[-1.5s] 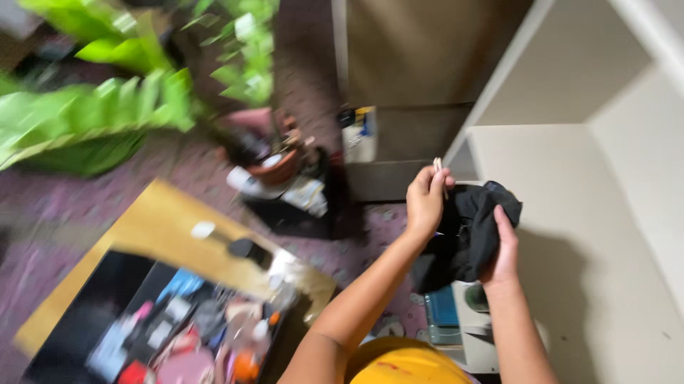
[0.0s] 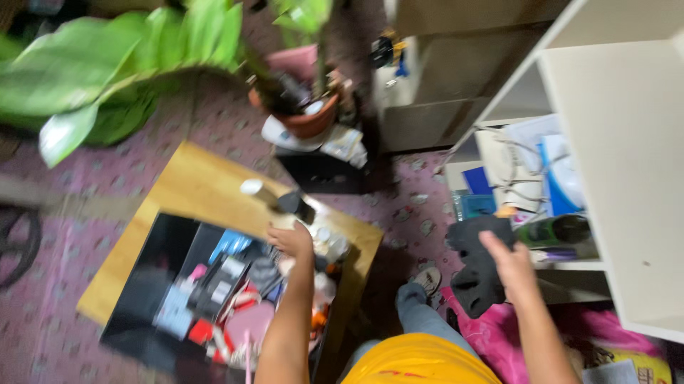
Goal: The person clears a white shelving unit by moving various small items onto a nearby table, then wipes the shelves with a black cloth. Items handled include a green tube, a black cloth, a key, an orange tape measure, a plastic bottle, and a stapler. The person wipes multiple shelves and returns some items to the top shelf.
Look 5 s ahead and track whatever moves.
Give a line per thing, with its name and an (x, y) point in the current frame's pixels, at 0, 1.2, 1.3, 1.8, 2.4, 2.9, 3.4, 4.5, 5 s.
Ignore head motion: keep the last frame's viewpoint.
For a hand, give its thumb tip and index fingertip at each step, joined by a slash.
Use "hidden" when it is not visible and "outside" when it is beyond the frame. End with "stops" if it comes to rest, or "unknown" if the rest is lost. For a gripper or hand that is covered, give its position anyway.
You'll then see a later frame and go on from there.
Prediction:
black cloth: (478, 263) outside outside outside outside outside outside outside outside
right hand: (485, 235)/(489, 231) outside outside outside outside outside (639, 242)/outside (633, 242)/outside (632, 243)/outside

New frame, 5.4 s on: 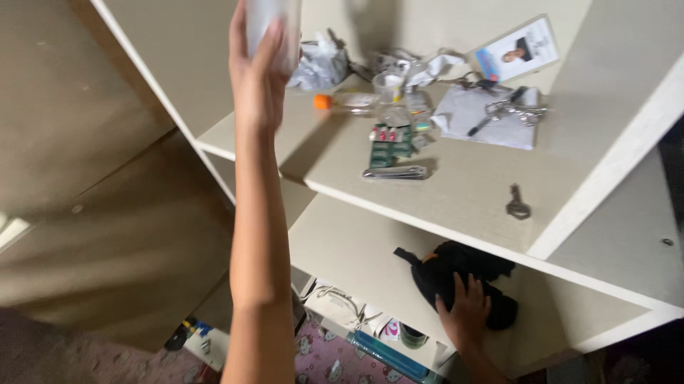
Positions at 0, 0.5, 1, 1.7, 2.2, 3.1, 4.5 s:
clear plastic container: (273, 30) (298, 279) (331, 283) (383, 233) (372, 257) (372, 257) hidden
left hand: (274, 34)/(247, 6) (331, 289)/(282, 255) (364, 302)/(322, 267) (393, 357)/(379, 341) (394, 355)/(379, 344) (80, 323)/(3, 359) outside
right hand: (438, 297)/(459, 274) (397, 281)/(402, 245) (347, 293)/(347, 254) (381, 247)/(403, 213) (366, 285)/(381, 248) (277, 312)/(269, 276) outside

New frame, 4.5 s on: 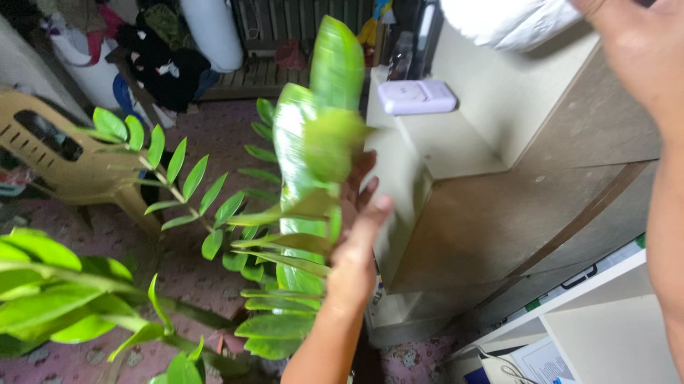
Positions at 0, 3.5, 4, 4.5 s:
left hand: (386, 206)/(359, 156) (392, 154)/(394, 146) (407, 337)/(396, 326) outside

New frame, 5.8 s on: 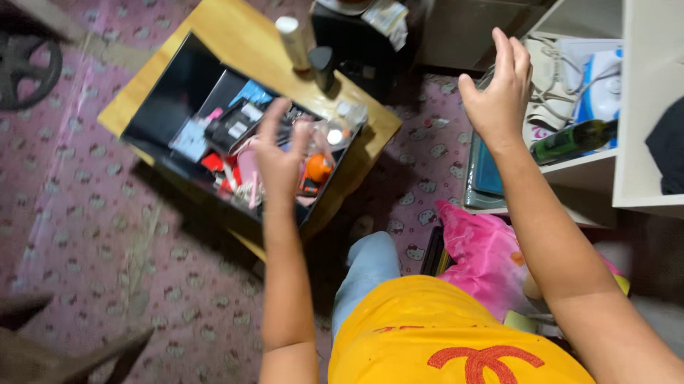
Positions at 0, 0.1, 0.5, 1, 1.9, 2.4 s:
left hand: (305, 124)/(287, 101) (265, 135)/(241, 115) (228, 178)/(183, 182) (182, 180)/(116, 164) (188, 162)/(129, 122) (138, 120)/(75, 64)
right hand: (466, 79)/(499, 30) (451, 82)/(481, 34) (376, 113)/(398, 60) (287, 142)/(317, 101) (231, 158)/(259, 116) (170, 104)/(200, 61)

